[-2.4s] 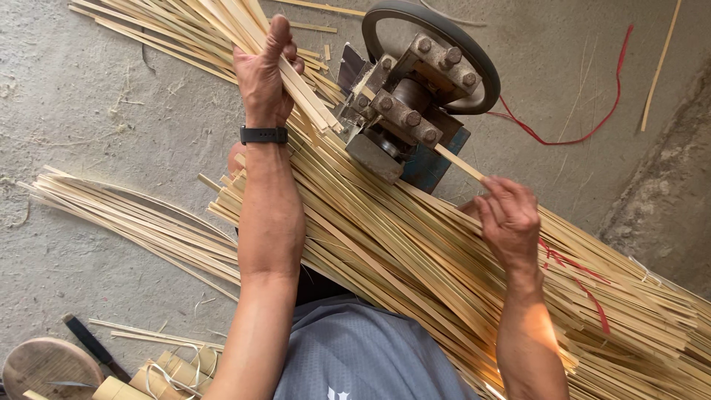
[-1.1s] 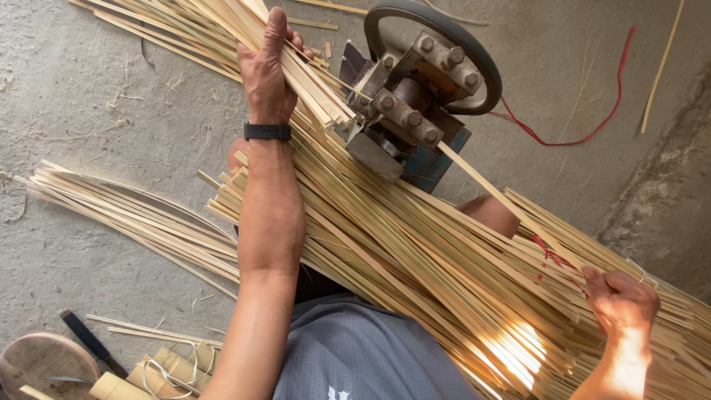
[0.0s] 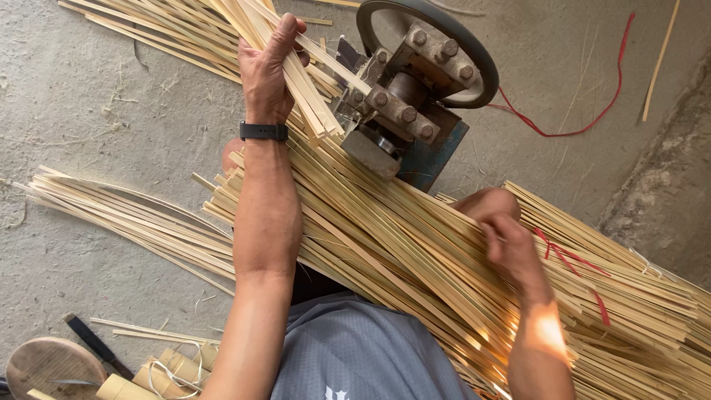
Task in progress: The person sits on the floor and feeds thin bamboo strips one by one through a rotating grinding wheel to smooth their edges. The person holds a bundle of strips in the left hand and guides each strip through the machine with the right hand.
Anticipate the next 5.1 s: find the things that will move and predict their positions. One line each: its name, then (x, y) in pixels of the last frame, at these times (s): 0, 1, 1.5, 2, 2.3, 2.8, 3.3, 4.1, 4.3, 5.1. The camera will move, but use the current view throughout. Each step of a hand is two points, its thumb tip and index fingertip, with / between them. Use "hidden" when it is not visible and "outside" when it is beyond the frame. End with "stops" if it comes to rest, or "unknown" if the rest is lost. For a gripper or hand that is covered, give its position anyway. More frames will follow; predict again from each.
bundle of pale bamboo strips: (284, 58) (282, 56) (282, 58) (278, 56) (276, 54) (280, 56) (282, 58) (278, 59) (283, 59) (267, 55)
thin bamboo strip: (311, 48) (535, 292) (598, 332) (533, 249) (523, 232) (526, 243) hidden hidden hidden hidden
thin bamboo strip: hidden hidden hidden hidden hidden (454, 157) (525, 235) hidden hidden hidden
thin bamboo strip: hidden hidden hidden hidden hidden hidden (301, 43) (437, 146) (468, 166) hidden
left hand: (283, 24)/(269, 13) (287, 28)/outside (292, 28)/outside (293, 29)/(278, 4) (292, 30)/(276, 4) (300, 33)/(284, 5) (294, 26)/(286, 4) (294, 35)/(277, 5) (296, 32)/(280, 0) (255, 21)/(258, 4)
right hand: (483, 225)/(481, 223) (482, 250)/(485, 242) (547, 298)/(545, 290) (578, 292)/(575, 287) (573, 269)/(570, 270) (531, 220)/(540, 212) (517, 233)/(516, 225) (489, 183)/(494, 174) (500, 202)/(511, 197) (544, 238)/(543, 225)

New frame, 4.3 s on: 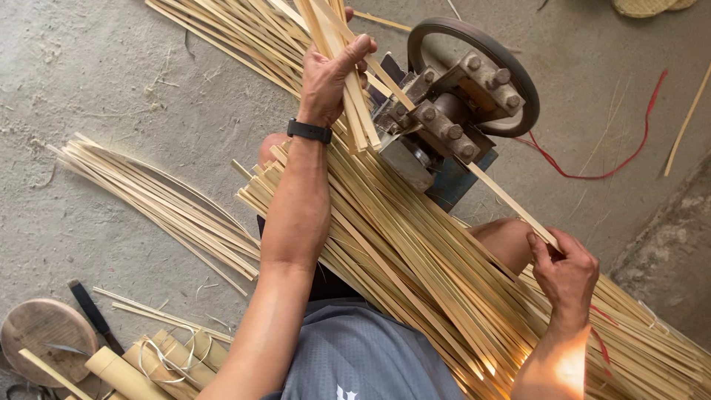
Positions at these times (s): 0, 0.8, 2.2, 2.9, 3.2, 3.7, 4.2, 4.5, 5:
bundle of pale bamboo strips: (342, 64) (327, 59) (343, 67) (331, 58) (329, 60) (343, 64) stops
thin bamboo strip: hidden hidden (367, 56) (523, 226) hidden hidden hidden hidden hidden
thin bamboo strip: hidden hidden hidden hidden (494, 192) (517, 279) hidden hidden hidden
thin bamboo strip: hidden hidden hidden hidden hidden hidden (361, 53) (365, 57) (524, 240)
left hand: (361, 42)/(349, 9) (325, 26)/(328, 10) (361, 38)/(353, 32) (334, 22)/(335, 30) (336, 32)/(332, 24) (354, 35)/(332, 18) (353, 32)/(340, 25) (353, 33)/(336, 23) (339, 26)/(344, 34)
right hand: (528, 234)/(539, 231) (567, 278)/(568, 265) (497, 270)/(504, 263) (603, 302)/(603, 303) (555, 253)/(560, 246) (483, 245)/(483, 236) (535, 297)/(535, 295) (533, 320)/(539, 316) (585, 306)/(592, 299)

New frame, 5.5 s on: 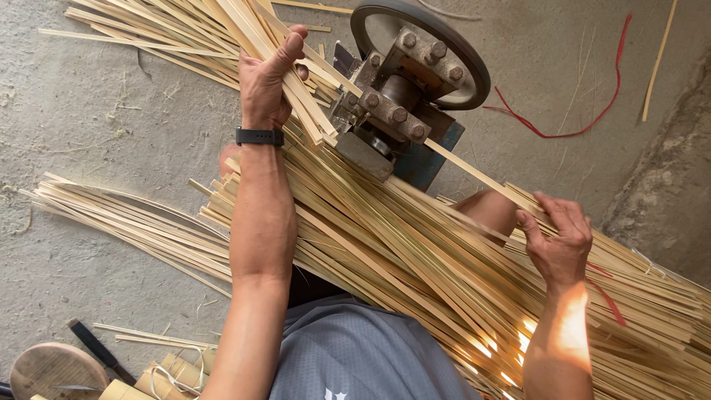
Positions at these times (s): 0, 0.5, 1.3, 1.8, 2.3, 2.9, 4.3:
thin bamboo strip: (472, 171) (500, 233) hidden hidden hidden hidden hidden
thin bamboo strip: hidden (310, 53) (460, 163) (487, 242) hidden hidden hidden
thin bamboo strip: hidden hidden hidden hidden (299, 58) (481, 185) hidden
left hand: (292, 41)/(280, 24) (292, 32)/(273, 19) (266, 31)/(253, 17) (298, 38)/(293, 27) (267, 26)/(273, 28) (283, 36)/(275, 23) (282, 29)/(278, 24)
right hand: (525, 213)/(541, 198) (495, 232)/(496, 224) (496, 202)/(508, 186) (457, 233)/(460, 229) (556, 259)/(562, 255) (530, 225)/(532, 216) (478, 254)/(491, 251)

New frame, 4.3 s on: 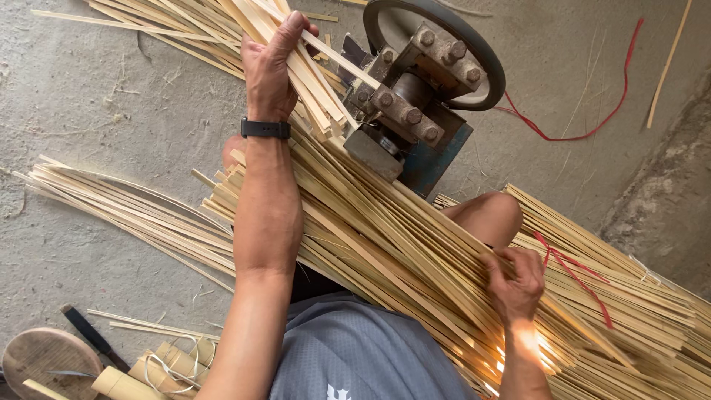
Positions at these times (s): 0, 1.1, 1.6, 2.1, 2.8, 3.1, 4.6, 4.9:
thin bamboo strip: hidden (317, 52) (521, 235) hidden hidden hidden hidden hidden
thin bamboo strip: hidden hidden hidden (470, 164) (492, 248) hidden hidden hidden
left hand: (295, 21)/(290, 15) (276, 11)/(288, 16) (272, 16)/(279, 18) (303, 29)/(291, 9) (303, 17)/(300, 15) (280, 10)/(277, 9) (295, 17)/(285, 10) (269, 11)/(277, 15)
right hand: (482, 256)/(495, 253) (483, 246)/(483, 238) (570, 272)/(567, 275) (509, 210)/(519, 196) (457, 237)/(461, 233) (481, 247)/(483, 244) (468, 236)/(469, 234) (557, 261)/(559, 258)

